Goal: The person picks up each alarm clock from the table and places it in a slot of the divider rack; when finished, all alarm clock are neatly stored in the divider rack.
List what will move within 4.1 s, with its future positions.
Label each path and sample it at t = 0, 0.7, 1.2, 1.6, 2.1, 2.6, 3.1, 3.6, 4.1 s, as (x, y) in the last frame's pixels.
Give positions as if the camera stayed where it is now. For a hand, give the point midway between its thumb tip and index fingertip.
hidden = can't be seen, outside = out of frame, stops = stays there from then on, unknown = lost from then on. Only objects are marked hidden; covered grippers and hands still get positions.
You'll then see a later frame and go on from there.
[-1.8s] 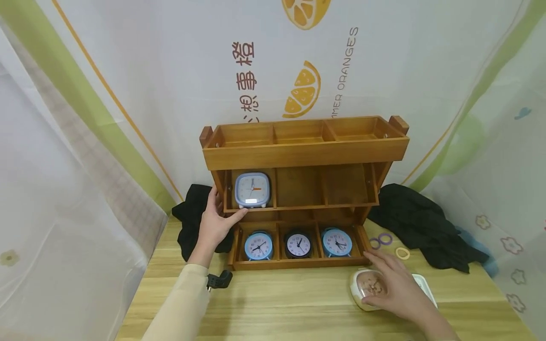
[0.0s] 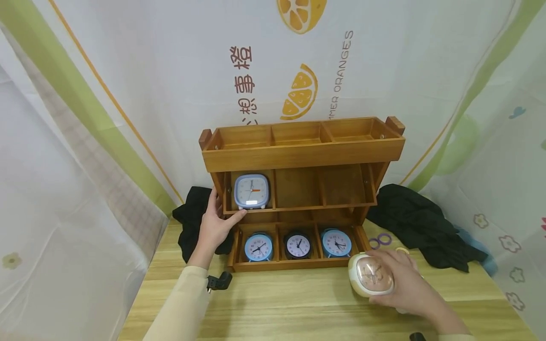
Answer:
cream alarm clock with pinkish-brown face: (372, 275) (353, 231) (333, 207) (315, 193) (301, 189) (296, 188) stops
right hand: (368, 279) (351, 236) (332, 210) (314, 197) (299, 192) (293, 190) (292, 189) (293, 189) (304, 208)

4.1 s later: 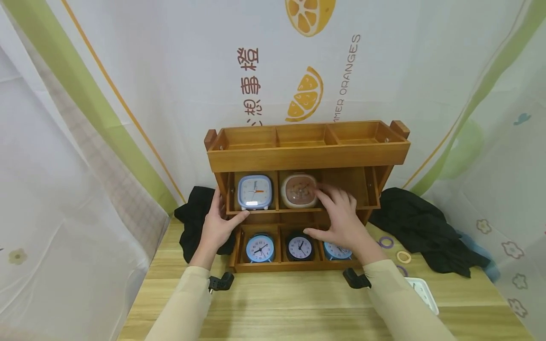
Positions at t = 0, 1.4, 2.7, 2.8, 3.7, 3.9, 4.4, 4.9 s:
white square alarm clock: (416, 296) (415, 295) (412, 274) (410, 266) (362, 197) (356, 191) (350, 188) (345, 189)
right hand: (308, 210) (398, 290) (406, 273) (404, 266) (359, 198) (353, 193) (345, 189) (340, 190)

